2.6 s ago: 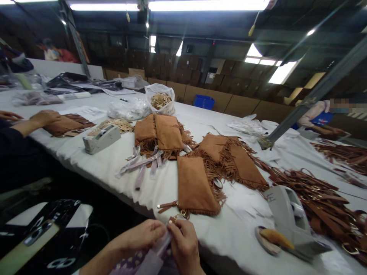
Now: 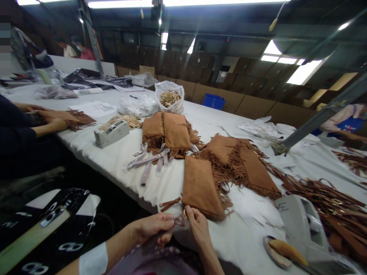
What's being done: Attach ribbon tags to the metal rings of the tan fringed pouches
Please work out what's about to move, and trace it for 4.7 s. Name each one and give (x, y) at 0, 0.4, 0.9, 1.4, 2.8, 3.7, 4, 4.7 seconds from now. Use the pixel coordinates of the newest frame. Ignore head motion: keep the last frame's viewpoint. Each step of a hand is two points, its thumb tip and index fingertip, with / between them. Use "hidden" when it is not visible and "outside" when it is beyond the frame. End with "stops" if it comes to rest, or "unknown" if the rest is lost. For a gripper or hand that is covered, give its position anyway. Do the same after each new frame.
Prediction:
translucent white strap sleeve: (171, 228) (168, 226) (162, 235) (156, 245) (156, 246) (165, 249) (168, 249) (161, 256)
left hand: (175, 220)/(182, 227) (173, 216)/(169, 232) (180, 215)/(174, 230) (179, 212)/(178, 227) (185, 207)/(184, 217) unknown
right hand: (189, 205)/(185, 215) (187, 206)/(185, 216) (185, 209)/(184, 219) (191, 210)/(187, 213) (194, 210)/(191, 207) (193, 212)/(190, 208) (192, 212)/(190, 207) (174, 223)/(174, 229)

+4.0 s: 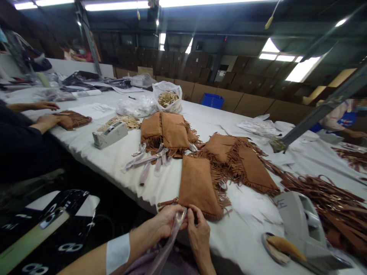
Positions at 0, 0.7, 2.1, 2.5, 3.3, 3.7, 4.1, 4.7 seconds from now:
translucent white strap sleeve: (167, 247) (159, 254) (156, 245) (151, 252) (157, 249) (157, 249) (157, 249) (158, 246)
left hand: (185, 210)/(186, 208) (187, 204)/(184, 211) (162, 233)/(157, 244) (170, 222)/(170, 226) (180, 216)/(178, 221) (179, 212)/(178, 217) (177, 205)/(176, 218) (173, 216)/(169, 222)
right hand: (190, 209)/(189, 205) (172, 221)/(172, 227) (176, 213)/(175, 221) (175, 213)/(173, 217) (179, 211)/(179, 214) (185, 209)/(182, 217) (176, 216)/(176, 232) (177, 218)/(174, 233)

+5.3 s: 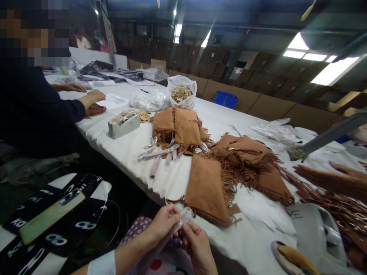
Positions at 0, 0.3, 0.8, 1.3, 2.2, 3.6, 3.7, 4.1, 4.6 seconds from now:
translucent white strap sleeve: (169, 238) (181, 219) (181, 217) (172, 229) (175, 224) (183, 216) (185, 213) (184, 213) (170, 228)
left hand: (184, 212)/(180, 216) (187, 222)/(181, 218) (186, 225)/(181, 214) (182, 214)/(178, 217) (183, 212)/(180, 225) (182, 216)/(187, 218) (182, 220)/(187, 218) (179, 225)/(184, 224) (159, 232)/(166, 226)
right hand: (184, 220)/(181, 231) (184, 218)/(181, 228) (184, 215)/(180, 220) (189, 211)/(185, 226) (182, 210)/(182, 217) (185, 209)/(185, 220) (185, 209)/(185, 223) (181, 207)/(183, 221) (192, 205)/(186, 217)

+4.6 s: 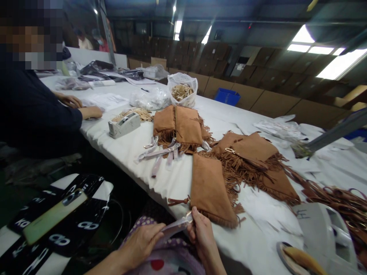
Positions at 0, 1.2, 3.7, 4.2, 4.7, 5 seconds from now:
translucent white strap sleeve: (172, 228) (185, 220) hidden (184, 223) stops
small piece of clear tape: hidden hidden hidden outside (253, 254) (193, 230)
left hand: (161, 233)/(168, 227) (188, 212)/(184, 224) unknown
right hand: (195, 205)/(188, 218) (188, 207)/(189, 222) outside outside (272, 272)/outside (198, 230)/(194, 241)

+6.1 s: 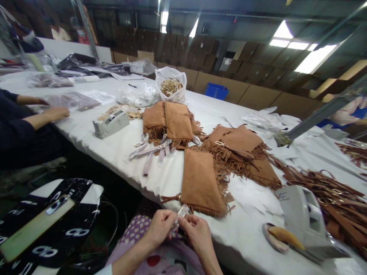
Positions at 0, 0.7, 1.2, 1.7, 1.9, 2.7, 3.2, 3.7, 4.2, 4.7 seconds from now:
translucent white strap sleeve: (178, 218) (178, 218) (179, 218) (178, 219) (160, 244) (155, 228) hidden hidden hidden hidden
left hand: (178, 211)/(175, 226) (178, 213)/(178, 221) (178, 214)/(178, 224) (180, 212)/(174, 214) (180, 212)/(176, 214) (140, 247)/(142, 243) (164, 211)/(168, 204) (176, 204)/(179, 210) (179, 193)/(180, 202) (188, 213)/(193, 215)
right hand: (179, 215)/(182, 227) (179, 214)/(182, 227) (191, 215)/(189, 220) (182, 215)/(186, 205) (186, 214)/(185, 206) (176, 202)/(173, 198) (173, 209)/(169, 210) (177, 212)/(171, 205) (196, 206)/(191, 201) (184, 214)/(185, 202)

